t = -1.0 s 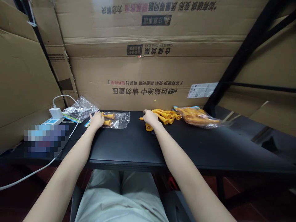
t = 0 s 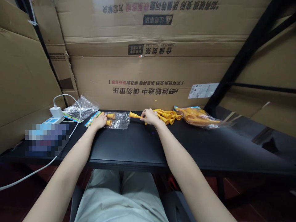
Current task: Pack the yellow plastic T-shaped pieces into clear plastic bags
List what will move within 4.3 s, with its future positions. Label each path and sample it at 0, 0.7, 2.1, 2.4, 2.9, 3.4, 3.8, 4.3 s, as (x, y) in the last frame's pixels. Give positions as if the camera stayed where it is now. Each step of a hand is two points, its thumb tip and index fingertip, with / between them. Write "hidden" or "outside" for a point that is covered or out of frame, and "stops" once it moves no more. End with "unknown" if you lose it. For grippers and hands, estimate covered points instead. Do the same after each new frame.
clear plastic bag with colorful header: (111, 120) (116, 122) stops
yellow T-shaped plastic piece: (137, 117) (130, 120) (125, 119) (121, 117) (118, 117) stops
left hand: (106, 117)/(106, 114) (111, 118)/(112, 115) (114, 120)/(109, 113) (113, 120)/(108, 112) (109, 117)/(107, 111) (100, 116)/(102, 114) (102, 118)/(103, 117) (104, 120)/(104, 117)
right hand: (141, 119)/(142, 119) (134, 121)/(135, 122) (131, 120)/(130, 120) (129, 121)/(128, 120) (127, 123)/(123, 119) (137, 111)/(136, 116) (155, 117)/(157, 113) (157, 116)/(160, 114)

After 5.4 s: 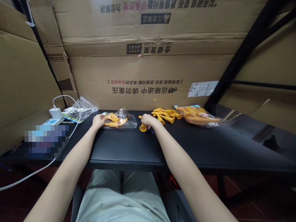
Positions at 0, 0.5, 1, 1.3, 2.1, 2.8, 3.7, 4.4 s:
yellow T-shaped plastic piece: (143, 125) (143, 115) (130, 120) (124, 122) (119, 124) (120, 123) (118, 123) (117, 122)
left hand: (104, 119)/(105, 116) (104, 119)/(105, 116) (105, 118)/(105, 116) (105, 117)/(105, 116) (104, 115)/(107, 117) (112, 122)/(111, 116) (107, 121)/(108, 115) (107, 120)/(107, 116)
right hand: (142, 123)/(142, 123) (148, 118)/(145, 118) (131, 122)/(130, 122) (125, 123)/(124, 123) (125, 124)/(126, 124) (124, 123)/(122, 123) (122, 126)/(124, 126) (125, 129)/(125, 126)

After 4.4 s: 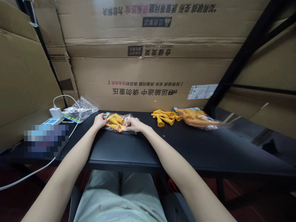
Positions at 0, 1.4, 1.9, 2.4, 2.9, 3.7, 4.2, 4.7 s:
yellow T-shaped plastic piece: (160, 120) hidden (141, 120) (131, 120) (127, 124) (125, 124) (120, 123) (119, 122)
left hand: (106, 121)/(107, 116) (102, 118)/(102, 115) (102, 118)/(103, 115) (108, 119)/(108, 116) (109, 114)/(110, 116) (113, 113)/(112, 116) (112, 117)/(110, 115) (109, 112)/(113, 116)

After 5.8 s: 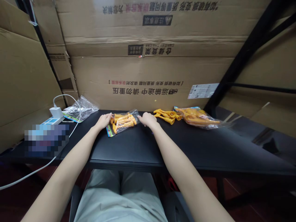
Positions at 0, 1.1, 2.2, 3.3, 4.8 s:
clear plastic bag with colorful header: (123, 123) (124, 128) (119, 132) (119, 134) (117, 135)
left hand: (111, 113)/(114, 116) (110, 114)/(112, 117) (110, 118)/(108, 120) (112, 117)/(108, 116) (107, 119)/(111, 120)
right hand: (138, 116)/(142, 122) (136, 119)/(136, 118) (130, 120)/(132, 120) (130, 121)/(131, 120) (125, 123)/(133, 126)

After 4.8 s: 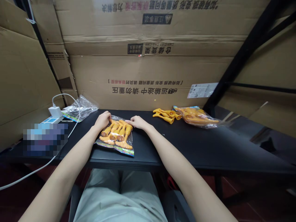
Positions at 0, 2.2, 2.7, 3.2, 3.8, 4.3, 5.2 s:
clear plastic bag with colorful header: (116, 134) hidden hidden hidden (200, 114) stops
clear plastic bag with colorful header: (79, 109) (79, 109) (79, 109) (79, 109) (79, 109) (86, 109) (111, 114)
yellow T-shaped plastic piece: (164, 118) (164, 118) (164, 118) (164, 118) (164, 118) (163, 118) (152, 116)
left hand: (106, 119)/(111, 120) (105, 114)/(108, 113) (105, 114)/(108, 113) (105, 116)/(108, 113) (98, 117)/(93, 115) (100, 118)/(96, 117) (109, 118)/(107, 120)

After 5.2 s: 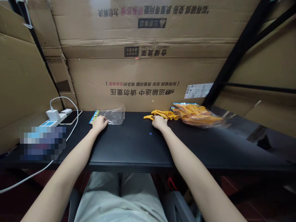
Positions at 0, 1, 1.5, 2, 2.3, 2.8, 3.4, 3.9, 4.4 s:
yellow T-shaped plastic piece: (150, 117) (140, 112) (130, 122) (127, 122) (130, 120) (124, 122) (123, 122) (122, 120) (119, 124)
left hand: (108, 120)/(106, 122) (113, 123)/(106, 118) (112, 124)/(106, 118) (103, 120)/(102, 120) (103, 121)/(101, 118) (104, 121)/(103, 118) (111, 120)/(111, 119) (117, 122)/(117, 123) (113, 117)/(113, 117)
right hand: (155, 121)/(151, 119) (142, 116)/(143, 114) (134, 124)/(134, 122) (131, 123)/(134, 124) (134, 123)/(135, 121) (130, 123)/(129, 121) (129, 123)/(129, 121) (125, 123)/(126, 120) (122, 129)/(121, 124)

